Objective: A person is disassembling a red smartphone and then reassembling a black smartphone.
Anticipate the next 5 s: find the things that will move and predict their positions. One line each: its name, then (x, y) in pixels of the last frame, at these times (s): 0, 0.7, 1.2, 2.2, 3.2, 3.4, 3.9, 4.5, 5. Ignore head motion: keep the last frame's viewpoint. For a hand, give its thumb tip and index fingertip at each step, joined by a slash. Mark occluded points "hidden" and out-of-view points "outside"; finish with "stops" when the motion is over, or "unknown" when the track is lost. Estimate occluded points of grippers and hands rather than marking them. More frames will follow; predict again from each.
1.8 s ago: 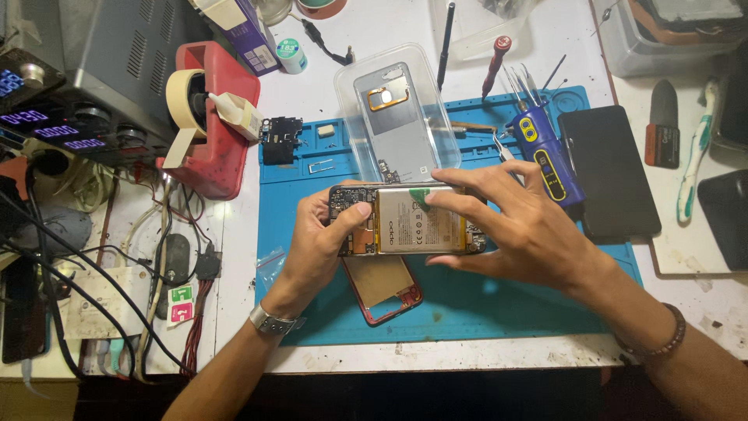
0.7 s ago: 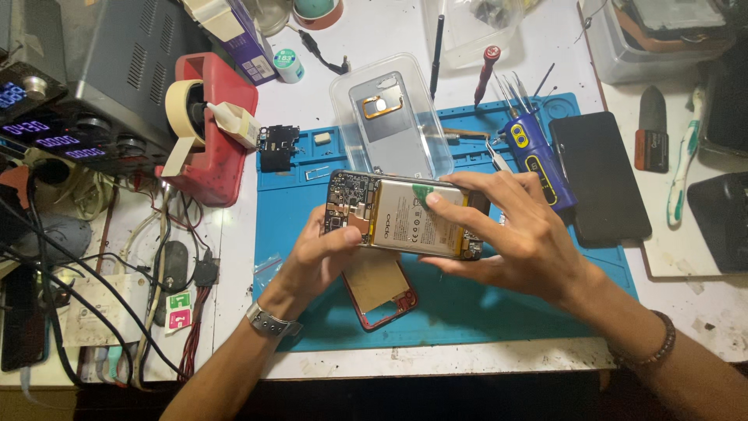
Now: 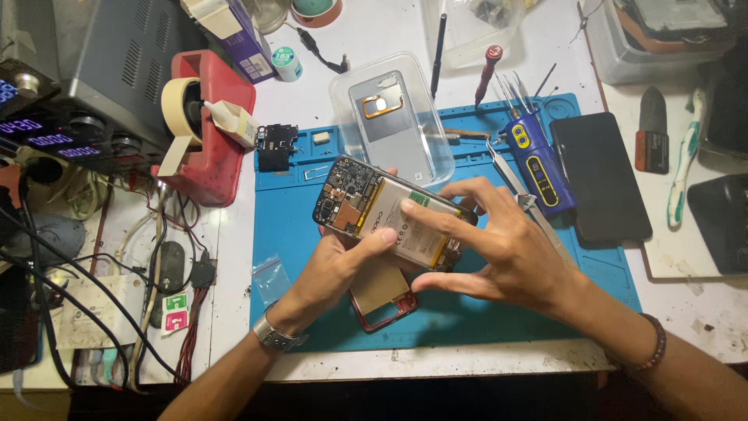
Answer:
black smartphone body with exposed battery: (394, 218) (411, 245) (414, 264) (418, 270) stops
left hand: (392, 233)/(404, 196) (406, 257)/(424, 207) (414, 277)/(424, 250) (421, 287)/(435, 250) (418, 289)/(423, 273) (419, 285)/(422, 270) (418, 286)/(423, 268) stops
right hand: (418, 288)/(410, 208) (452, 212)/(454, 188) (441, 226)/(443, 225) (432, 236)/(445, 238) (438, 235)/(434, 237) (437, 235)/(435, 238) (436, 241)/(434, 244) (436, 239)/(430, 239) (441, 235)/(439, 238)

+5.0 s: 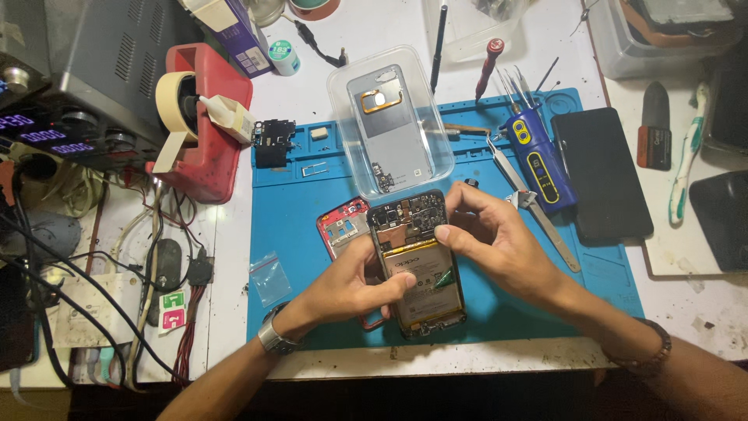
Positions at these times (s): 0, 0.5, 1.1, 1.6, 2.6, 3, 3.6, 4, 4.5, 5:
black smartphone body with exposed battery: (417, 264) (416, 268) (416, 269) (339, 207) (284, 161) (288, 159) (298, 155) (294, 154) (293, 152) (298, 156)
red phone frame: (359, 263) (359, 263) (359, 263) (359, 263) (364, 275) (383, 286) (404, 278) (389, 292) stops
small black circuit board: (382, 178) (382, 178) (382, 178) (382, 178) (382, 178) (382, 178) (382, 178) (382, 178) (382, 178) (363, 164)
left hand: (416, 284)/(424, 263) (414, 288)/(424, 268) (417, 276)/(425, 265) (331, 198)/(350, 200) (254, 150)/(294, 131) (251, 159)/(292, 124) (257, 149)/(298, 126) (251, 150)/(294, 125) (252, 152)/(295, 125) (246, 160)/(296, 122)
right hand: (438, 232)/(437, 236) (425, 237)/(428, 240) (430, 236)/(434, 238) (479, 175)/(466, 159) (395, 278)/(406, 263) (410, 264)/(402, 250) (427, 248)/(401, 234) (417, 267)/(406, 250) (385, 173)/(377, 163) (373, 171)/(360, 156)

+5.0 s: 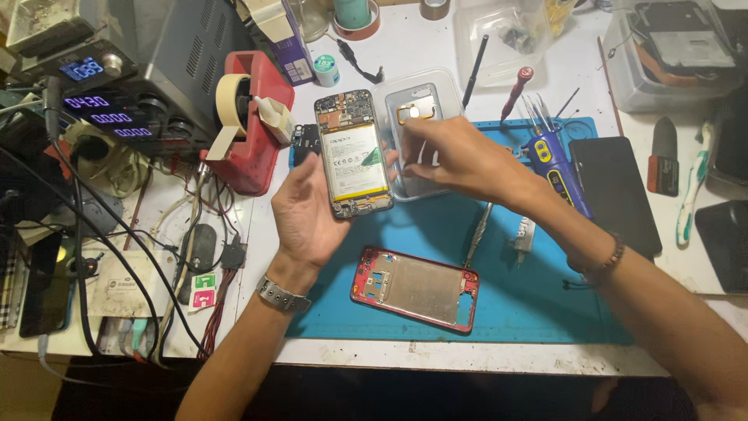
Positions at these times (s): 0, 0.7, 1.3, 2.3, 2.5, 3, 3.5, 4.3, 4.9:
black smartphone body with exposed battery: (353, 153) (383, 164) (394, 170) (397, 173) (398, 175) (399, 172) (399, 172) (362, 146) (349, 140)
red phone frame: (415, 289) (415, 289) (415, 289) (415, 289) (415, 289) (415, 289) (415, 289) (410, 284) (411, 272)
small black circuit board: (403, 167) (402, 220) (403, 231) (405, 232) (404, 233) (405, 233) (406, 234) (386, 202) (372, 195)
left hand: (314, 150)/(350, 125) (389, 222)/(380, 147) (394, 223)/(392, 153) (400, 236)/(398, 158) (400, 239)/(403, 160) (401, 231)/(403, 157) (400, 234)/(400, 156) (374, 207)/(355, 127) (322, 150)/(361, 128)
right hand: (415, 172)/(405, 158) (432, 215)/(426, 222) (428, 236)/(418, 236) (416, 240)/(422, 228) (433, 236)/(416, 230) (432, 233)/(418, 233) (430, 233)/(417, 233) (416, 326)/(420, 260) (442, 309)/(424, 259)

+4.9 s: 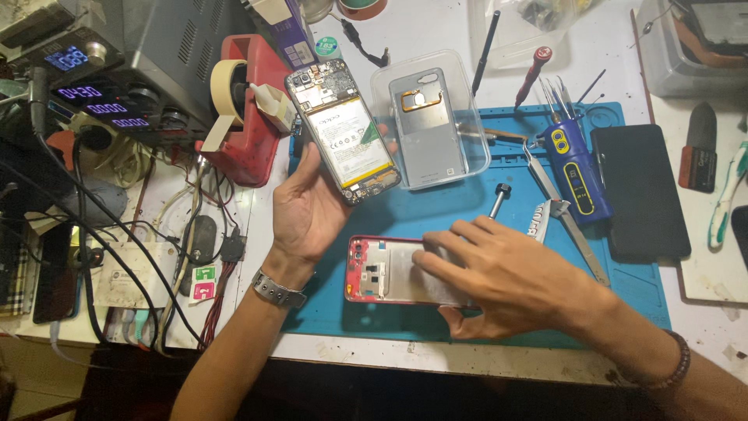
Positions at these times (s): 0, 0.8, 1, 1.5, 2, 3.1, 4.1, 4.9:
black smartphone body with exposed battery: (342, 131) (384, 179) (384, 179) (400, 189) (400, 193) (385, 187) (433, 191) (403, 207)
red phone frame: (411, 271) (444, 177) (449, 166) (471, 139) (418, 176) (386, 178) (434, 173) (399, 195)
small black circuit board: (369, 189) (420, 240) (421, 241) (434, 249) hidden hidden hidden hidden
left hand: (312, 143)/(356, 117) (376, 201)/(374, 144) (379, 203)/(373, 140) (391, 211)/(375, 141) (406, 221)/(386, 152) (382, 192)/(343, 125) (387, 193)/(391, 167) (391, 213)/(395, 184)
right hand: (442, 312)/(423, 259) (445, 212)/(456, 145) (474, 175)/(454, 159) (528, 137)/(475, 121) (437, 229)/(431, 178) (451, 216)/(427, 197) (475, 188)/(466, 166) (446, 228)/(442, 209)

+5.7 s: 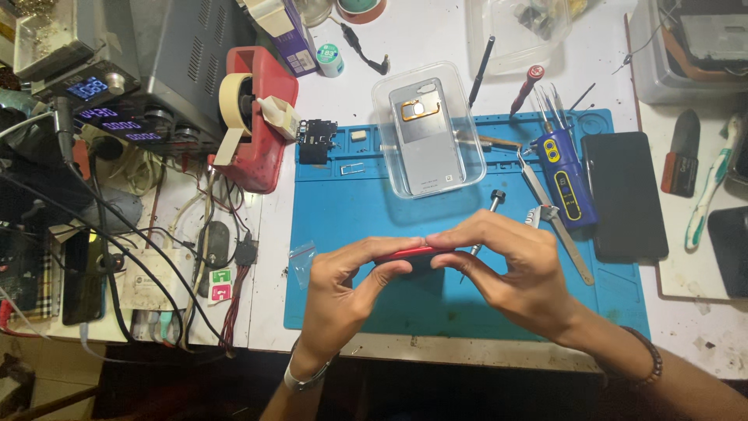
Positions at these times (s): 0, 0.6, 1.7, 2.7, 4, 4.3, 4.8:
black smartphone body with exposed battery: (415, 257) (395, 237) (403, 257) (415, 248) (463, 195) (458, 210) (468, 216)
red phone frame: (415, 250) (389, 223) (403, 252) (415, 244) (466, 183) (460, 196) (471, 211)
left hand: (409, 264)/(420, 246) (361, 224)/(368, 214) (397, 261)/(393, 251) (395, 254)/(392, 245) (444, 201)/(449, 191) (469, 214)/(461, 191) (468, 226)/(467, 213)
right hand: (434, 266)/(434, 242) (416, 246)/(407, 217) (433, 250)/(412, 240) (441, 248)/(439, 247) (498, 208)/(505, 164) (491, 207)/(490, 187) (488, 218)/(492, 209)

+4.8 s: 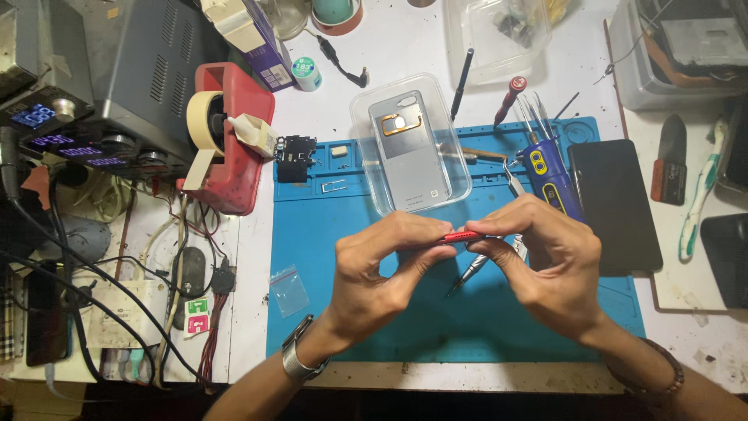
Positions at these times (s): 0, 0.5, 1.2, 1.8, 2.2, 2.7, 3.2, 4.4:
black smartphone body with exposed battery: (450, 242) (427, 225) (412, 251) (448, 218) (431, 233) (435, 216) (417, 207) (390, 198)
red phone frame: (453, 236) (422, 211) (412, 245) (450, 214) (432, 230) (436, 211) (415, 191) (398, 186)
left hand: (451, 255)/(449, 241) (398, 220)/(387, 214) (401, 256)/(390, 255) (408, 222)/(420, 211) (416, 236)/(426, 222) (406, 229)/(415, 212) (390, 214)/(393, 201) (376, 200)/(366, 166)
right hand: (473, 242)/(476, 232) (453, 232)/(458, 216) (437, 251)/(425, 237) (461, 232)/(474, 196) (461, 228)/(455, 222) (479, 208)/(483, 200) (479, 207)/(484, 187) (453, 232)/(441, 213)

